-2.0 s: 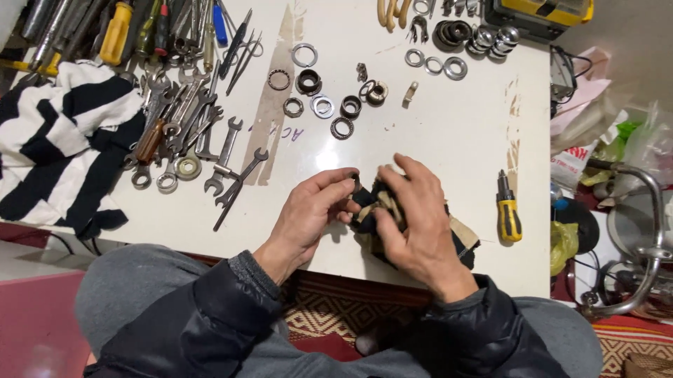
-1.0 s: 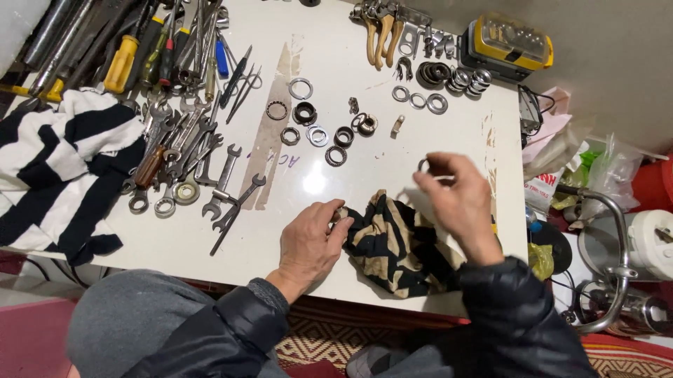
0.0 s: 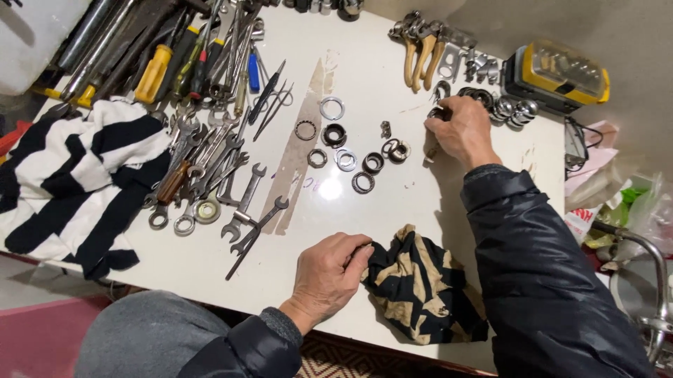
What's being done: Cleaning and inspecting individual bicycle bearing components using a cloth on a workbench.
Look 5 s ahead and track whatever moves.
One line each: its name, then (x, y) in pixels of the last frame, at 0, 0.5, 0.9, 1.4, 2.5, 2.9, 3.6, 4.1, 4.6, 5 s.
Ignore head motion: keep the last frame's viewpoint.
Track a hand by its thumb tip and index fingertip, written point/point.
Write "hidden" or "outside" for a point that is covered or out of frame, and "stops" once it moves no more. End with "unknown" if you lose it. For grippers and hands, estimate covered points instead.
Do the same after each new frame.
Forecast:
black and tan striped cloth: (419, 286) (410, 287) (411, 289) (391, 292) (389, 295) (394, 302) (427, 339) (427, 339) (435, 336) (443, 306)
silver bearing race ring: (347, 162) (347, 162) (347, 162) (341, 157) (359, 202) (375, 205) (402, 262) (403, 272) (394, 263) (393, 261)
thin silver washer: (344, 158) (344, 158) (344, 158) (337, 153) (358, 205) (360, 212) stops
left hand: (364, 250)/(369, 245) (365, 245)/(367, 246) (364, 245)/(365, 245) (363, 246)/(364, 246) (362, 247)/(362, 247) (365, 249)/(367, 247) (391, 249)/(391, 256) (392, 263)/(398, 268) (380, 252)/(385, 263) (382, 252)/(385, 260)
right hand: (432, 122)/(441, 105) (431, 123)/(444, 106) (389, 159)/(381, 144) (335, 168)/(351, 148) (357, 210)/(368, 200) (375, 203)/(379, 197) (414, 258)/(413, 256) (416, 271)/(414, 265) (417, 300)/(421, 274) (428, 283)/(441, 262)

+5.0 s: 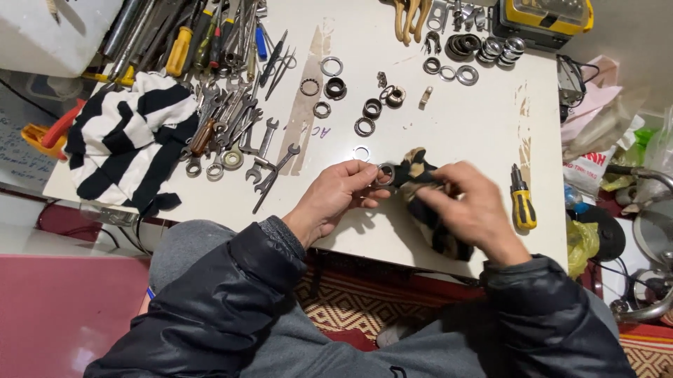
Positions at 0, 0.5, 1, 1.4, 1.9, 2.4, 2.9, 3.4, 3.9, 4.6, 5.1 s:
black and tan striped cloth: (431, 205) (404, 207) (397, 214) (406, 201) (387, 211) (390, 208) (389, 219) (392, 213) (396, 216) (400, 206) (383, 201)
silver bearing race ring: (385, 174) (390, 196) (386, 185) (383, 176) (378, 186) (387, 172) hidden hidden hidden (376, 170) (376, 168)
left hand: (374, 166)/(379, 176) (388, 183)/(391, 193) (384, 180)/(387, 188) (374, 170)/(379, 179) (376, 174)/(379, 183) (381, 177)/(380, 168) (386, 182)/(386, 164) (384, 188)/(384, 159) (392, 203)/(395, 178) (368, 163)/(369, 158) (366, 164)/(365, 160)
right hand: (419, 193)/(430, 176) (402, 197)/(402, 177) (407, 192)/(404, 175) (433, 169)/(435, 157) (390, 193)/(387, 181) (403, 178)/(400, 166) (394, 186)/(395, 179) (406, 179)/(406, 171) (405, 180)/(409, 176) (428, 161)/(425, 147) (372, 203)/(392, 201)

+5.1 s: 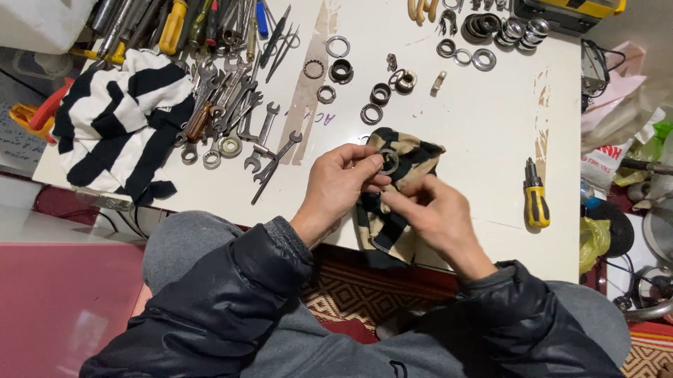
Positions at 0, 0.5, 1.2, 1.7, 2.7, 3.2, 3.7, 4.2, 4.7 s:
left hand: (377, 157)/(376, 152) (370, 155)/(368, 150) (398, 179)/(397, 174) (392, 188)/(395, 181) (391, 181)/(388, 179) (383, 179)/(386, 179) (394, 190)/(393, 190) (389, 182)/(390, 176) (394, 184)/(393, 177)
right hand: (382, 199)/(402, 197) (418, 184)/(416, 175) (407, 182)/(411, 165) (405, 184)/(402, 190) (409, 178)/(407, 185) (398, 186)/(404, 178) (413, 177)/(414, 174) (406, 187)/(411, 175) (411, 184)/(416, 177)

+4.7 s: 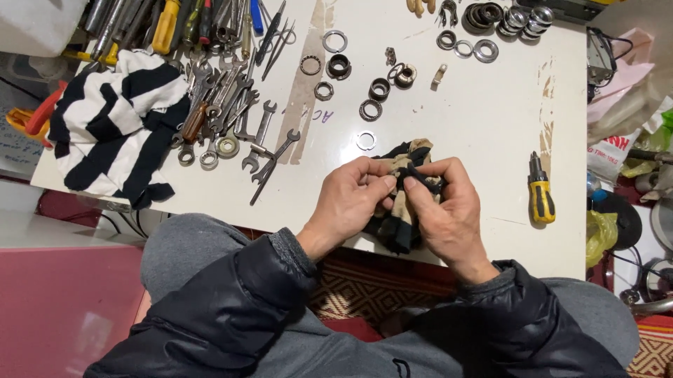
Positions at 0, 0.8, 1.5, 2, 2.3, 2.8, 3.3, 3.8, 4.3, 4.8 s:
black and tan striped cloth: (400, 196) (410, 196) (396, 202) (407, 201) (415, 198) (402, 199) (402, 198) (403, 200) (400, 200) (412, 198)
silver bearing race ring: hidden (389, 171) (389, 176) (402, 180) (392, 168) (394, 181) (396, 183) (392, 179) (397, 176) (398, 172)
left hand: (391, 181)/(391, 173) (380, 170)/(380, 162) (386, 175)/(389, 166) (401, 183)/(400, 180) (383, 170)/(382, 170) (392, 182)/(392, 179) (392, 187)/(393, 183) (388, 177)/(386, 174) (393, 177)/(387, 172) (390, 171)/(387, 166)
right hand: (409, 181)/(413, 173) (430, 168)/(433, 162) (402, 183)/(406, 168) (418, 166)/(424, 160) (441, 157)/(447, 152) (413, 173)/(419, 165) (404, 181)/(408, 173) (403, 186)/(405, 176) (405, 182)/(411, 174) (434, 160)/(440, 151)

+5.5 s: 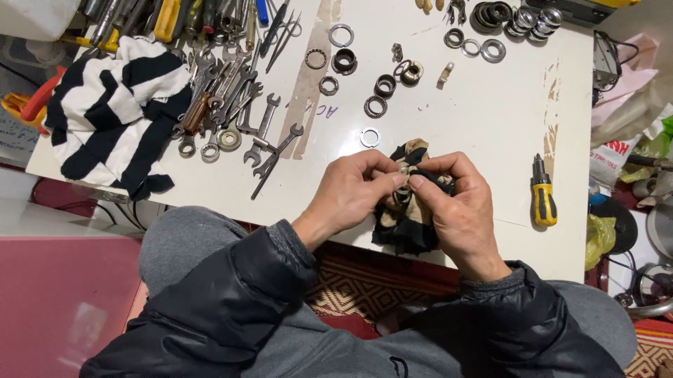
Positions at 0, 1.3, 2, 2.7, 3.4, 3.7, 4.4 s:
silver bearing race ring: (405, 178) (404, 173) (400, 168) (396, 163) (407, 173) hidden hidden
left hand: (399, 179)/(397, 174) (399, 176)/(397, 164) (400, 174)/(404, 169) (387, 160)/(386, 160) (401, 172)/(398, 168) (402, 169)/(404, 176) (406, 172)/(403, 181)
right hand: (415, 181)/(425, 167) (456, 152)/(458, 142) (409, 179)/(409, 178) (439, 159)/(434, 154) (423, 162)/(426, 149) (415, 174)/(411, 174) (440, 159)/(431, 158)

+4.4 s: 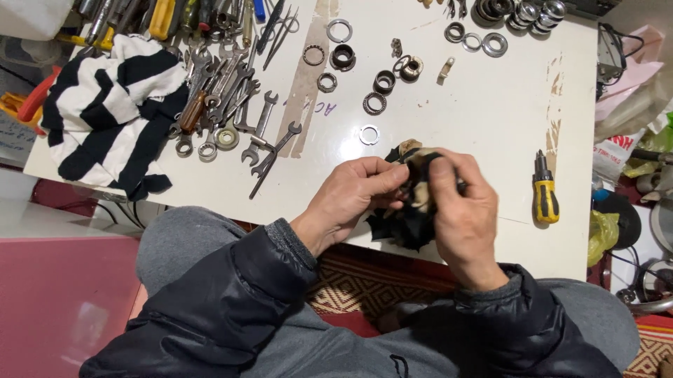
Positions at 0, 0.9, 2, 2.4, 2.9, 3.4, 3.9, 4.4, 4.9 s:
silver bearing race ring: hidden (416, 174) (395, 170) (403, 172) (407, 188) (399, 177) (399, 176) (401, 181) (403, 172)
left hand: (404, 169)/(402, 179) (420, 186)/(416, 150) (399, 184)/(402, 142) (401, 173)/(397, 154) (403, 178)/(405, 170) (397, 180)/(393, 165) (395, 185)/(396, 179) (396, 181)/(399, 175) (400, 182)/(396, 170)
right hand: (439, 156)/(430, 155) (419, 188)/(421, 163) (417, 177)/(423, 158) (419, 181)/(429, 163) (432, 161)/(443, 150) (408, 186)/(417, 168) (412, 184)/(423, 167) (408, 185)/(419, 168) (415, 177)/(427, 163)

